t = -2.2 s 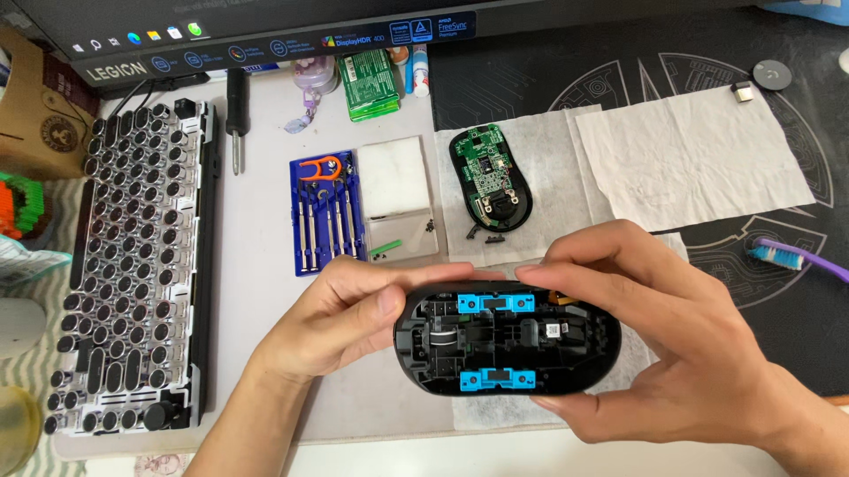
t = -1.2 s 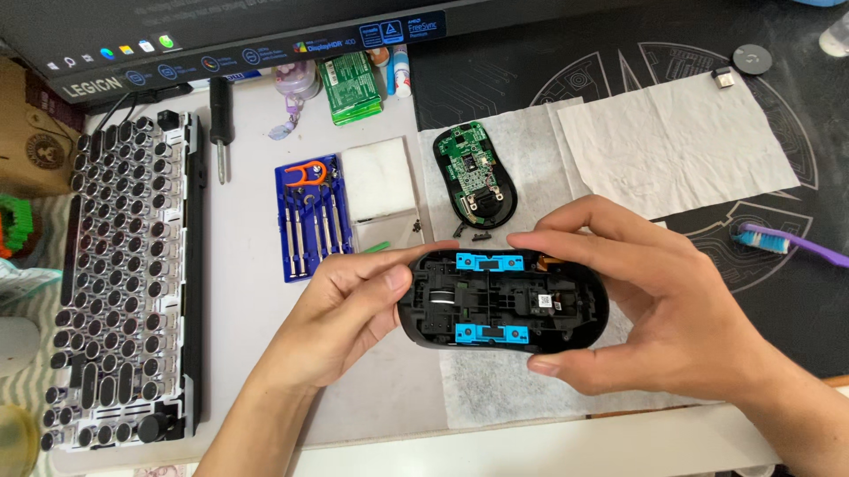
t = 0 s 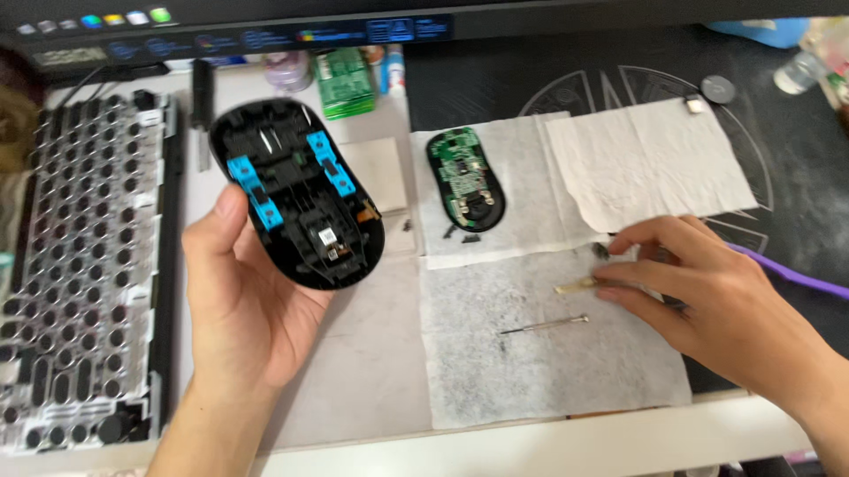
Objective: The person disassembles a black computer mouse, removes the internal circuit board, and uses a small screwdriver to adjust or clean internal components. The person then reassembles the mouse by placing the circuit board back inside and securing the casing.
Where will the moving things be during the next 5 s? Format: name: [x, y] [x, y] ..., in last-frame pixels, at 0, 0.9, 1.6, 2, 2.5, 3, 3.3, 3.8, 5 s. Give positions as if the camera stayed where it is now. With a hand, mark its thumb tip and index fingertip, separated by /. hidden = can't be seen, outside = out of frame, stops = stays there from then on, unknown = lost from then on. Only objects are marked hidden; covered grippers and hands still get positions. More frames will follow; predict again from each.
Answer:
black mouse top shell with blue inserts: [297, 193] [263, 335] [256, 338] [266, 342] [251, 411] [235, 455] [241, 453] [246, 453] [258, 443]
gold tweezers: [600, 281] [405, 261] [370, 261] [341, 361] [340, 402] [322, 433] [315, 433] stops
left hand: [237, 196]/[303, 154] [222, 362]/[269, 313] [220, 365]/[262, 314] [220, 367]/[265, 316] [219, 476]/[244, 396] outside/[249, 415] outside/[250, 411] outside/[256, 407] outside/[257, 433]
right hand: [608, 298]/[597, 281] [396, 267]/[385, 252] [381, 269]/[374, 260] [367, 370]/[342, 350] [375, 393]/[346, 395] [349, 421]/[340, 435] [345, 429]/[327, 428] [346, 436]/[331, 427] [343, 433]/[321, 425]

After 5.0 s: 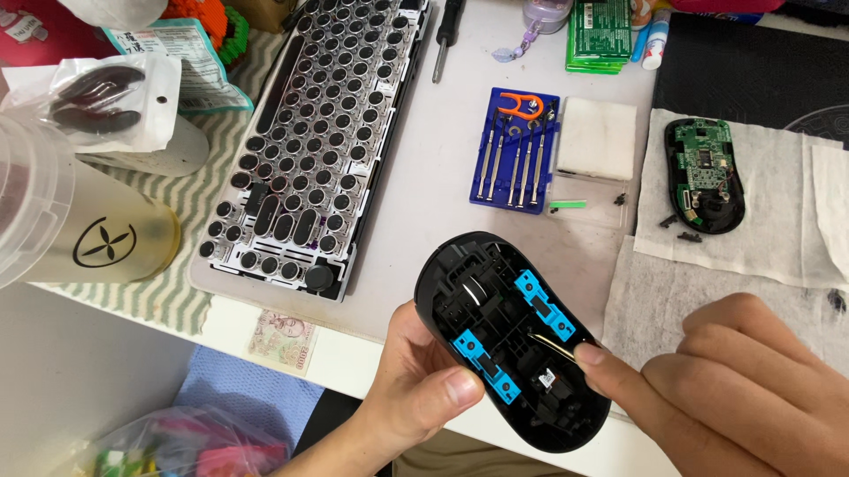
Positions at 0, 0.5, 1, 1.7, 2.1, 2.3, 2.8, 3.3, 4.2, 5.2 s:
black mouse top shell with blue inserts: [512, 341] [509, 345] [511, 347] [510, 301] [496, 290] [505, 299] [517, 296] [525, 303] [511, 295] [534, 302]
gold tweezers: [573, 358] [576, 361] [591, 362] [680, 375] [777, 346] outside [803, 279] [761, 308] [718, 293] [707, 304]
left hand: [477, 376]/[497, 333] [474, 390]/[497, 349] [477, 393]/[494, 359] [458, 294]/[552, 278] [453, 291]/[524, 254] [476, 271]/[529, 260] [491, 292]/[520, 257] [478, 280]/[548, 267] [468, 273]/[538, 269] [485, 285]/[540, 299]
right hand: [609, 366]/[589, 349] [597, 370]/[595, 336] [619, 383]/[606, 340] [693, 384]/[667, 377] [785, 354]/[764, 346] outside [808, 285]/[794, 273] [756, 305]/[739, 310] [733, 298]/[721, 282] [725, 301]/[703, 298]

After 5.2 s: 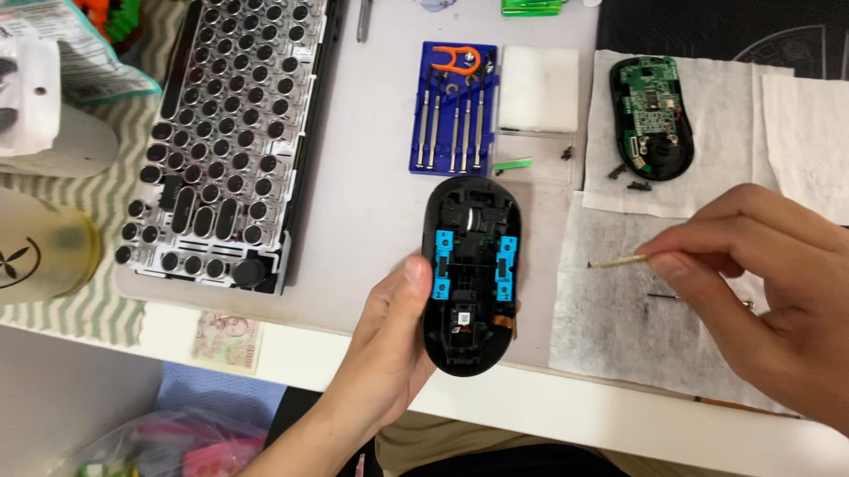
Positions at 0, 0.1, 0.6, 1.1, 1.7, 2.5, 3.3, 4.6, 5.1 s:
black mouse top shell with blue inserts: [471, 274] [473, 280] [482, 294] [484, 293] [486, 292] [482, 286] [480, 283] [483, 284] [465, 280]
gold tweezers: [646, 257] [634, 275] [521, 295] [508, 298] [509, 296] [512, 291] [512, 289] [522, 286] [681, 218]
left hand: [414, 263]/[480, 270] [420, 269]/[477, 291] [434, 289]/[474, 303] [445, 289]/[459, 313] [446, 287]/[456, 314] [438, 286]/[466, 302] [438, 283]/[460, 302] [459, 306]/[469, 295] [417, 281]/[472, 263]
right hand: [662, 252]/[642, 250] [656, 268]/[634, 262] [550, 281]/[531, 287] [541, 293]/[524, 298] [539, 289]/[521, 288] [540, 299]/[528, 292] [547, 297]/[531, 293] [548, 300]/[532, 296] [697, 226]/[683, 206]

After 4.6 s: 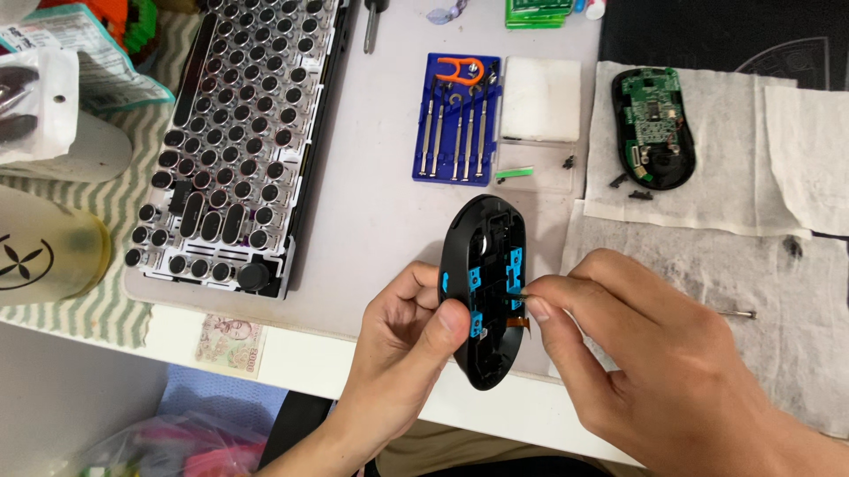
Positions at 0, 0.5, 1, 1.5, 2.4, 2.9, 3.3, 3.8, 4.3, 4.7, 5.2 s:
black mouse top shell with blue inserts: [483, 291] [466, 287] [445, 274] [451, 278] [459, 279] [454, 268] [447, 262] [448, 259] [468, 258] [453, 259] [431, 262]
gold tweezers: [523, 294] [685, 228] [716, 218] stops
small silver precision screwdriver: [716, 313] [716, 313] [715, 313] [603, 350] [495, 312] [486, 298] [480, 288] [623, 245] [757, 204] outside outside
left hand: [459, 312]/[469, 302] [418, 287]/[473, 271] [396, 271]/[470, 235] [397, 275]/[475, 247] [416, 282]/[465, 265] [416, 277]/[453, 267] [412, 273]/[437, 288] [414, 271]/[446, 278] [431, 271]/[474, 262] [405, 244]/[459, 212] [380, 251]/[441, 222]
right hand: [548, 308]/[532, 304] [699, 236]/[684, 216] [728, 326]/[724, 310] [634, 339]/[617, 309] [519, 314]/[531, 308] [486, 282]/[547, 303] [493, 282]/[523, 274] [493, 274]/[544, 298] [509, 286]/[558, 295] [805, 182]/[796, 176] [780, 205]/[770, 185]

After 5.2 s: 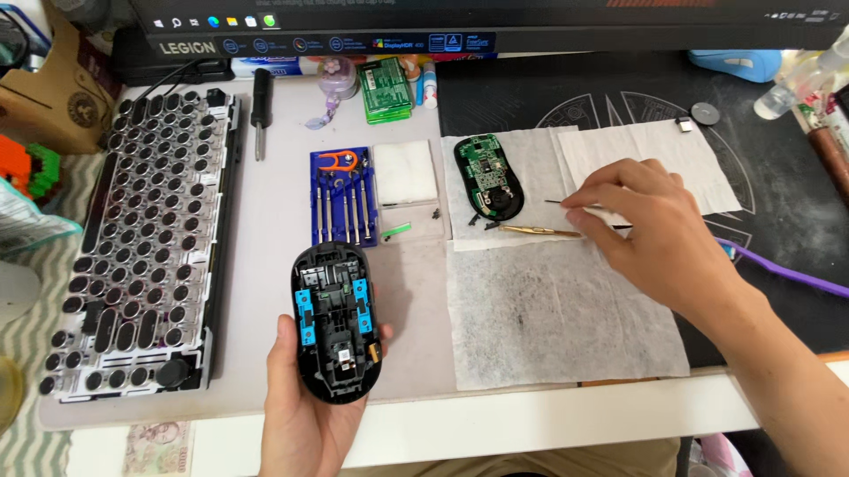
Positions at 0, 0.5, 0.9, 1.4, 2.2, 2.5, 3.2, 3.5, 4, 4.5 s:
black mouse top shell with blue inserts: [336, 322] [332, 323] [332, 323] [336, 324] [340, 325] [342, 325] [352, 326] [338, 332] [368, 342] [400, 384]
small silver precision screwdriver: [588, 205] [618, 200] [492, 222] [401, 229] [403, 227] [401, 228] [414, 245] [406, 275] [419, 267] [403, 307]
left hand: [285, 322]/[341, 286] [279, 324]/[338, 278] [282, 325]/[340, 282] [286, 323]/[348, 285] [290, 324]/[352, 284] [293, 324]/[355, 285] [313, 328]/[357, 291] [299, 331]/[365, 290] [344, 347]/[359, 312] [413, 396]/[397, 335]
right hand: [576, 218]/[567, 205] [604, 207]/[607, 204] [492, 230]/[479, 215] [406, 227]/[397, 224] [406, 219]/[398, 219] [406, 224]/[397, 219] [420, 230]/[412, 231] [405, 258]/[404, 262] [420, 252]/[417, 253] [392, 319]/[393, 308]

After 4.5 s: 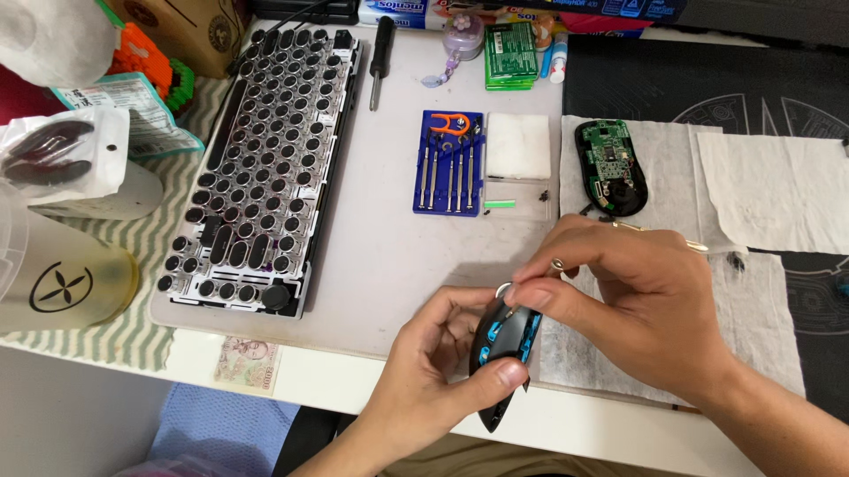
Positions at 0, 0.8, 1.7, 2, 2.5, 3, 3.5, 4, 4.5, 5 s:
black mouse top shell with blue inserts: [503, 355] [475, 307] [438, 294] [423, 292] [418, 297] [422, 302] [423, 304] [430, 310] [437, 313] [437, 314]
small silver precision screwdriver: [536, 278] [520, 200] [542, 209] [543, 274] [544, 272] [548, 270] [545, 281] [547, 287] [535, 291] [522, 299]
left hand: [518, 370]/[503, 307] [441, 281]/[487, 263] [473, 312]/[459, 261] [444, 298]/[449, 256] [431, 295]/[451, 253] [438, 297]/[464, 265] [438, 298]/[466, 267] [451, 309]/[466, 266] [458, 315]/[468, 268] [458, 313]/[468, 267]
right hand: [521, 288]/[524, 277] [520, 202]/[519, 196] [539, 214]/[537, 199] [547, 280]/[544, 269] [546, 279]/[543, 269] [548, 280]/[545, 269] [543, 293]/[543, 278] [549, 295]/[554, 281] [529, 293]/[531, 287] [522, 303]/[521, 304]

